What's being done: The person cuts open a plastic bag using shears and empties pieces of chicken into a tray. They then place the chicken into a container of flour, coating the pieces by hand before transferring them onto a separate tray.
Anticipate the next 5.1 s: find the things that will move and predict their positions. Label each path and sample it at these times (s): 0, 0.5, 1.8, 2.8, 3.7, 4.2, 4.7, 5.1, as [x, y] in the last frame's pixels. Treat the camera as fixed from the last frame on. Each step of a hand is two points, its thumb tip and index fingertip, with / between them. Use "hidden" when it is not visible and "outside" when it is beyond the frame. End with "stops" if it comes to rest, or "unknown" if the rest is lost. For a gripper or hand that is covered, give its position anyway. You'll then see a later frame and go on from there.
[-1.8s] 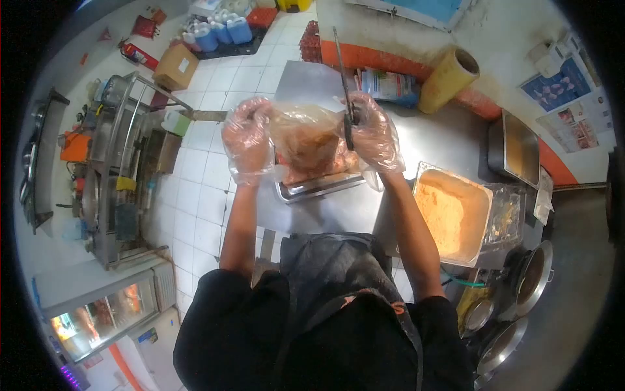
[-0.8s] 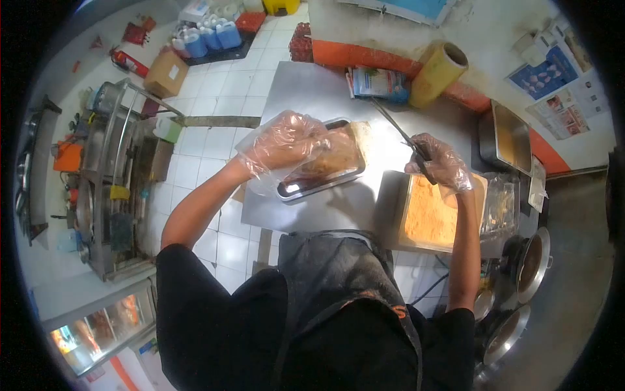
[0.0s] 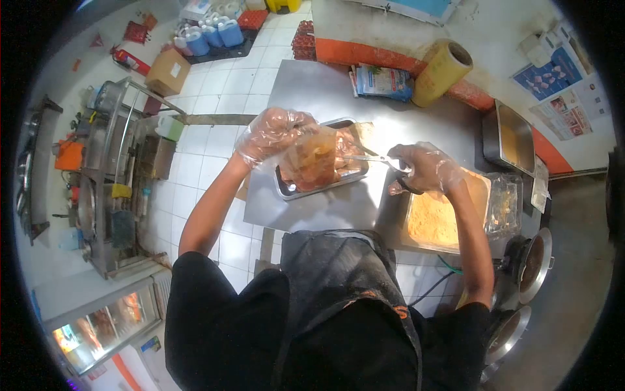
black-handled kitchen shears: [384, 159] [347, 138] hidden [361, 152] stops
clear plastic bag: [310, 154] [301, 160] [307, 162] [311, 158] [322, 162] [332, 162] [325, 162] [331, 162]
bunch of raw chicken pieces: [311, 163] [302, 168] [306, 168] [322, 162] [333, 166] [342, 166] stops
left hand: [306, 130]/[312, 122] [303, 133]/[312, 128] [307, 142]/[313, 130] [266, 132]/[268, 125] [273, 130]/[270, 127] [288, 132]/[284, 129] [296, 136]/[280, 134] [288, 131]/[282, 131]
right hand: [394, 189]/[395, 151] [368, 147]/[356, 131] [329, 155]/[326, 141] [423, 170]/[426, 160] [436, 194]/[438, 183] [423, 202]/[419, 180] [435, 206]/[423, 205] [448, 204]/[440, 205]

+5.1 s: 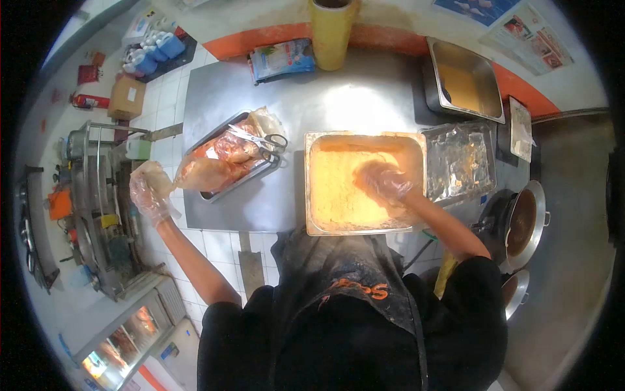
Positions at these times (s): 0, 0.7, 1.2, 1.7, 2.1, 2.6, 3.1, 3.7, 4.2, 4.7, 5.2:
clear plastic bag: [193, 175] [192, 174] [192, 174] [189, 173] [190, 175] [190, 179] [173, 184] [173, 171] [189, 119] [308, 71] [344, 153]
bunch of raw chicken pieces: [205, 174] [204, 174] [206, 175] [204, 172] [203, 174] [208, 171] [216, 170] [216, 154] [209, 157] [268, 148] [333, 143]
steel pan of seasoned flour: [365, 183] [366, 183] [366, 182] [365, 182] [365, 174] [370, 163] [376, 162] stops
left hand: [141, 170]/[147, 166] [136, 169]/[146, 163] [137, 169]/[144, 162] [137, 168]/[144, 160] [137, 169]/[144, 161] [143, 173]/[144, 169] [144, 165]/[148, 162] [140, 157]/[149, 154] [159, 171]/[166, 150] [262, 131]/[277, 120] [330, 108]/[336, 102]
right hand: [369, 176]/[361, 178] [418, 180]/[422, 169] [422, 166]/[433, 157] [422, 173]/[421, 160] [420, 146]/[418, 139] [325, 127]/[322, 124] [256, 140]/[244, 132] [164, 186]/[174, 176] [141, 167]/[146, 160] [236, 103]/[246, 96] [388, 176]/[397, 171]

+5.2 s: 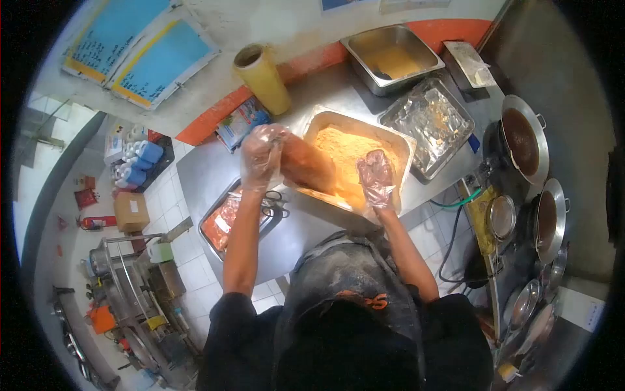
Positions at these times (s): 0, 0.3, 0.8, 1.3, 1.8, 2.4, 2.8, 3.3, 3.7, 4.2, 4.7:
clear plastic bag: [304, 162] [318, 131] [276, 143] [252, 182] [139, 266] [184, 269] hidden hidden hidden hidden hidden
bunch of raw chicken pieces: [311, 168] [329, 166] [323, 157] [323, 157] [323, 157] [323, 157] [323, 157] [323, 157] [326, 158] [326, 157] [325, 170]
steel pan of seasoned flour: [352, 162] [347, 166] [343, 174] [343, 174] [343, 174] [343, 174] [343, 174] [344, 164] [352, 164] [348, 163] [347, 164]
left hand: [275, 136]/[277, 129] [286, 117]/[289, 115] [227, 132]/[231, 133] [234, 209]/[231, 202] [207, 301]/[210, 293] [261, 358]/[266, 355] [234, 322]/[238, 317] [266, 181]/[261, 170] [296, 149]/[293, 147] stops
right hand: [358, 166]/[363, 157] [362, 168]/[372, 151] [327, 122]/[332, 121] [256, 144]/[257, 137] [119, 252]/[117, 246] [173, 258]/[174, 253] [179, 263]/[179, 261] [363, 139]/[368, 131] [313, 122]/[323, 117] [335, 166]/[344, 163] [311, 132]/[319, 132]

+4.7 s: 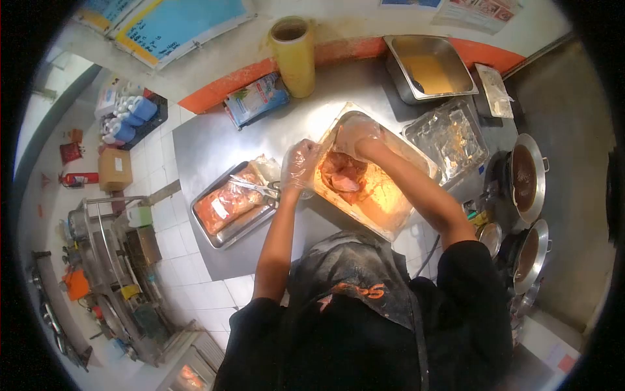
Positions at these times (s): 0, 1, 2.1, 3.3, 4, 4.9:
bunch of raw chicken pieces: [344, 172] [356, 184] [367, 181] [370, 186] [360, 189] [363, 196]
steel pan of seasoned flour: [370, 172] [370, 170] [366, 159] [367, 158] [360, 154] [355, 172]
left hand: [321, 148]/[317, 146] [318, 146]/[315, 148] [311, 155]/[308, 160] [315, 158]/[309, 163] [310, 159]/[304, 161] [304, 189]/[299, 192]
right hand: [344, 133]/[352, 134] [376, 151]/[386, 158] [335, 144]/[336, 141] [380, 158]/[381, 152] [344, 184]/[337, 162] [339, 167]/[350, 168]

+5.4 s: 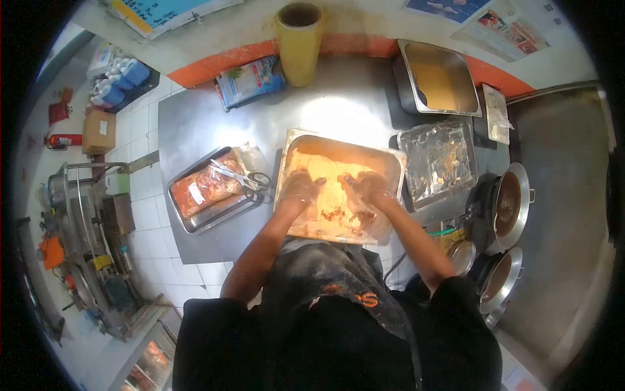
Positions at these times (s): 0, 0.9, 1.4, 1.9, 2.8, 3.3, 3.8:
bunch of raw chicken pieces: [339, 205] [333, 205] [326, 215] [325, 214] [322, 213] [324, 215] [328, 201]
left hand: [323, 177]/[307, 176] [321, 191]/[315, 172] [317, 227]/[316, 198] [331, 226]/[332, 209] [299, 186]/[308, 184] [318, 197]/[303, 183] [305, 186]/[304, 174]
right hand: [345, 176]/[359, 182] [335, 189]/[341, 175] [327, 226]/[331, 193] [331, 222]/[328, 196] [332, 203]/[343, 189] [338, 198]/[344, 185] [335, 179]/[349, 171]

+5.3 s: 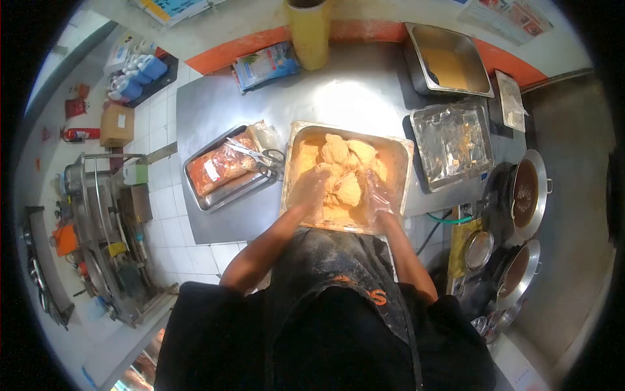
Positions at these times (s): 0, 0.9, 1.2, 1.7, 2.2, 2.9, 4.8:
bunch of raw chicken pieces: [344, 171] [349, 181] [348, 182] [346, 184] [342, 183] [345, 192] [347, 179]
left hand: [327, 175]/[325, 175] [348, 197]/[348, 167] [344, 203]/[345, 182] [334, 164]/[318, 147] [325, 149]/[330, 140] [336, 196]/[329, 171] [323, 157]/[316, 147]
right hand: [362, 179]/[375, 172] [351, 186]/[362, 162] [347, 210]/[347, 195] [367, 168]/[381, 161] [348, 145]/[354, 148] [356, 184]/[366, 166] [378, 156]/[383, 165]

